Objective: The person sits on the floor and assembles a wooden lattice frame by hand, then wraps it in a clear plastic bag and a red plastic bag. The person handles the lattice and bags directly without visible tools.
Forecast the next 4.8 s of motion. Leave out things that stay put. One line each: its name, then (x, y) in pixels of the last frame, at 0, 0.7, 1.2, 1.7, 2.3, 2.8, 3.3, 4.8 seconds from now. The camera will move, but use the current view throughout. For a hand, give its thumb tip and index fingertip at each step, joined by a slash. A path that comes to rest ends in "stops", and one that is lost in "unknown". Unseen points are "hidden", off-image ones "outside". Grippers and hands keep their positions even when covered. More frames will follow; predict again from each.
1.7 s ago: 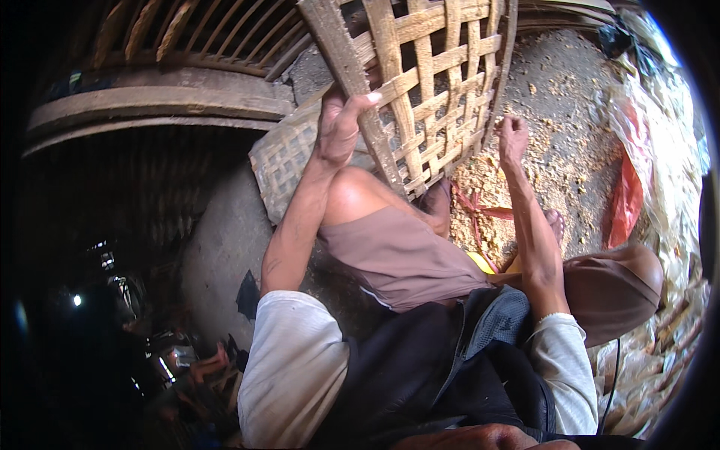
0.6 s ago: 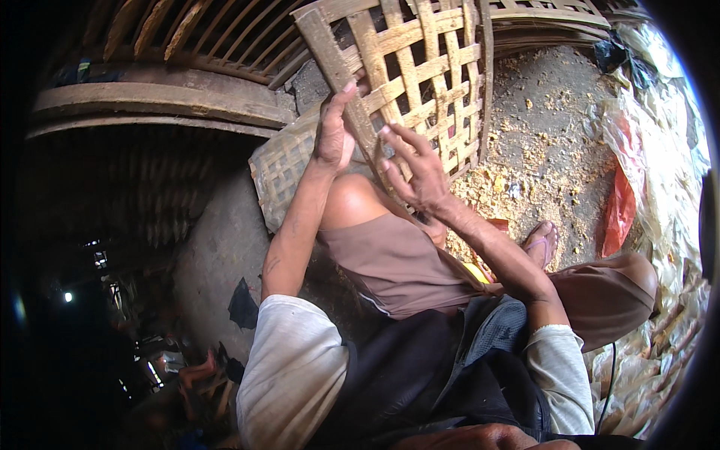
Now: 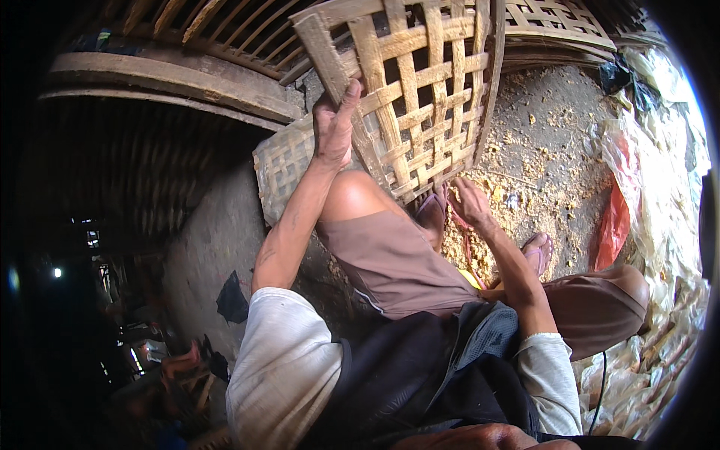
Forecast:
woven bamboo lattice panel: (414, 90) (333, 118) (325, 160) (308, 162) (318, 158) (312, 161) (314, 144) (314, 144)
left hand: (353, 86)/(360, 75) (275, 160)/(292, 146) (301, 218)/(316, 207) (296, 205)/(295, 220) (327, 187)/(327, 197) (346, 205)/(334, 194) (360, 115)/(354, 111) (500, 100)/(493, 57)
right hand: (449, 193)/(453, 187) (463, 147)/(453, 146) (441, 153)/(441, 160) (405, 147)/(412, 151) (481, 185)/(479, 189) (477, 193)/(476, 197) (457, 185)/(456, 189) (525, 93)/(531, 74)

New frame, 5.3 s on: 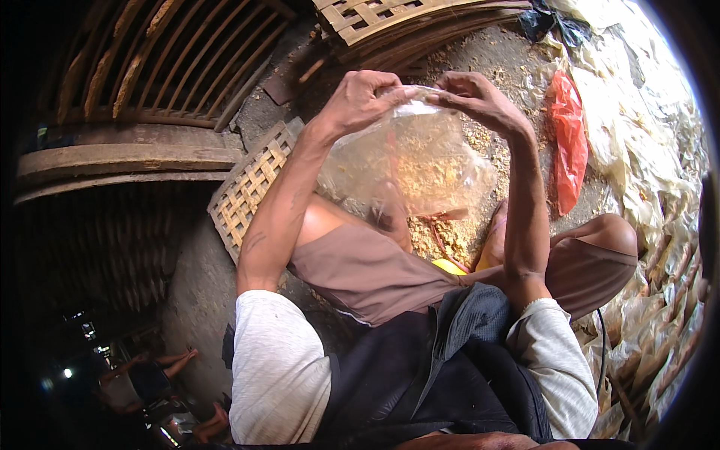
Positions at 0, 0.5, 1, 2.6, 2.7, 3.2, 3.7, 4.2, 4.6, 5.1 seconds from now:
clear plastic bag: (407, 155) (416, 137) (419, 135) (466, 126) (468, 126) (473, 115) (479, 110) (441, 144) (419, 134) (428, 124)
left hand: (416, 93)/(404, 98) (405, 100)/(397, 93) (411, 96)/(410, 92) (401, 84)/(407, 82) (398, 83)/(404, 82) (417, 115)/(414, 100) (405, 111)/(400, 109) (405, 100)/(410, 97) (387, 92)/(390, 89) (391, 104)/(397, 99)
right hand: (431, 101)/(437, 99) (442, 88)/(447, 91) (438, 77)/(442, 88) (459, 70)/(462, 60) (460, 75)/(461, 60) (471, 52)/(471, 52) (532, 35)/(528, 38) (420, 99)/(413, 67) (436, 87)/(441, 68) (453, 64)/(446, 55)

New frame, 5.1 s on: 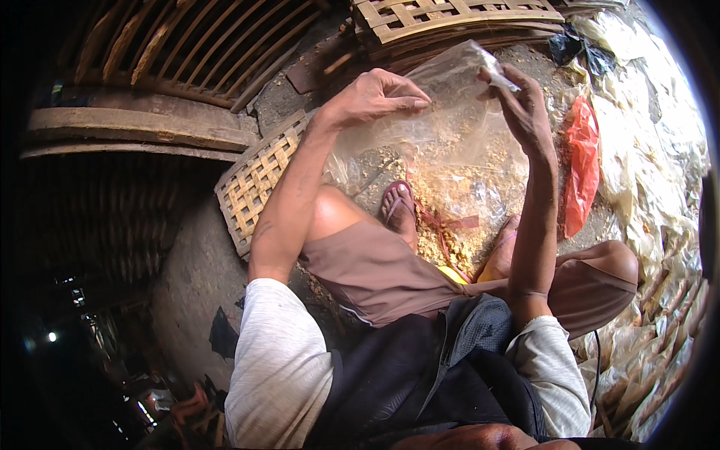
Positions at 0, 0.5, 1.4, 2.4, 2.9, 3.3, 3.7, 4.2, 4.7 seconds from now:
clear plastic bag: (456, 133) (476, 113) (458, 131) (468, 117) (479, 109) (442, 133) (447, 146) (464, 130) (474, 123)
left hand: (424, 108)/(428, 103) (396, 85)/(401, 83) (438, 115)/(442, 107) (432, 147)/(429, 141) (445, 115)/(443, 128) (446, 110)/(452, 119) (443, 120)/(441, 117) (412, 125)/(416, 119) (425, 103)/(428, 103)
right hand: (487, 79)/(481, 69) (566, 74)/(565, 67) (482, 65)/(489, 62) (529, 56)/(528, 50) (557, 52)/(586, 46) (444, 97)/(449, 94) (481, 82)/(481, 77) (516, 67)/(513, 72) (500, 70)/(522, 37)

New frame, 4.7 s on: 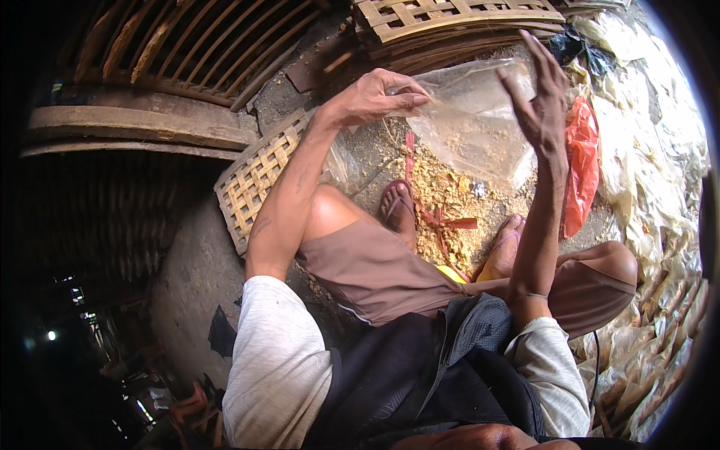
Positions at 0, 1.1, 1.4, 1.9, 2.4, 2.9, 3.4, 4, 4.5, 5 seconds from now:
clear plastic bag: (475, 121) (465, 153) (455, 153) (451, 145) (490, 112) (485, 102) (485, 102) (483, 104) (483, 103) (460, 106)
left hand: (426, 102)/(429, 102) (449, 120)/(454, 119) (448, 140)/(443, 135) (458, 147)/(468, 137) (412, 120)/(408, 121) (418, 98)/(421, 93) (409, 83)/(414, 89) (400, 89)/(403, 80) (387, 63)/(391, 65) (440, 73)/(439, 54)
right hand: (501, 69)/(523, 36) (479, 70)/(477, 74) (477, 68)/(475, 74) (488, 66)/(481, 69) (581, 75)/(572, 78) (583, 76)/(575, 79) (587, 77)/(579, 81) (599, 83)/(590, 87) (593, 84)/(587, 85) (449, 91)/(450, 81)

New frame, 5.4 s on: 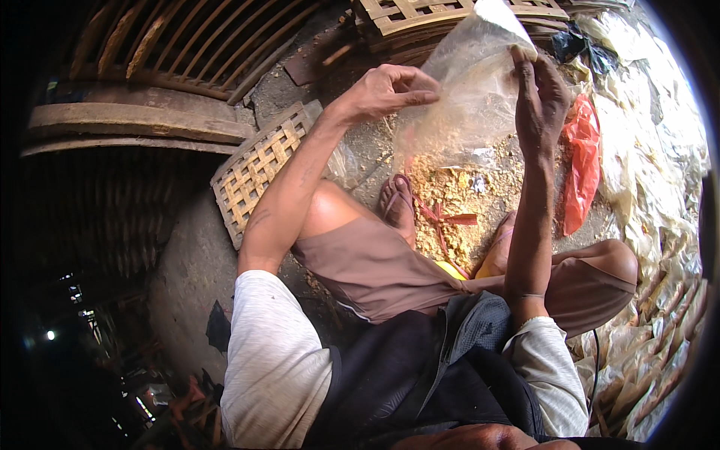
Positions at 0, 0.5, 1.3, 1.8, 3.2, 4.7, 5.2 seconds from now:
clear plastic bag: (467, 96) (505, 91) (369, 104) (229, 162) (289, 178) (276, 158) (276, 158)
woven bamboo lattice panel: (450, 9) (450, 9) (450, 9) (450, 9) (450, 9) (450, 9) outside
left hand: (435, 109)/(434, 87) (409, 94)/(412, 87) (269, 109)/(267, 104) (180, 225)/(177, 222) (250, 239)/(249, 241) (360, 74)/(350, 63) (409, 13)/(397, 9)
right hand: (517, 55)/(511, 48) (605, 74)/(596, 64) (534, 72)/(551, 71) (346, 133)/(341, 122) (351, 171)/(352, 166) (429, 167)/(427, 168) (424, 151)/(423, 156)

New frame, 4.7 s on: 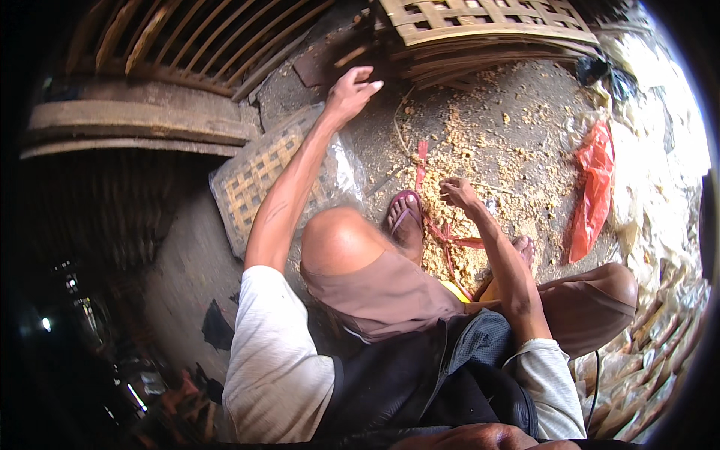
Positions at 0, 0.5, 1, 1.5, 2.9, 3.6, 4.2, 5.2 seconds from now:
woven bamboo lattice panel: (489, 16) (471, 2) (480, 49) (502, 73) (422, 76) (315, 118) (280, 191) (276, 188)
left hand: (379, 84)/(369, 70) (440, 24)/(426, 17) (538, 166)/(518, 129) (501, 123)/(474, 101) (334, 45)/(352, 57) (243, 190)/(267, 177) (263, 255)/(278, 239) (290, 229)/(274, 240)
right hand: (442, 184)/(439, 184) (439, 168)/(437, 172) (577, 116)/(530, 85) (578, 102)/(561, 81) (543, 128)/(527, 137) (501, 104)/(471, 85) (332, 107)/(324, 108) (485, 164)/(476, 163)

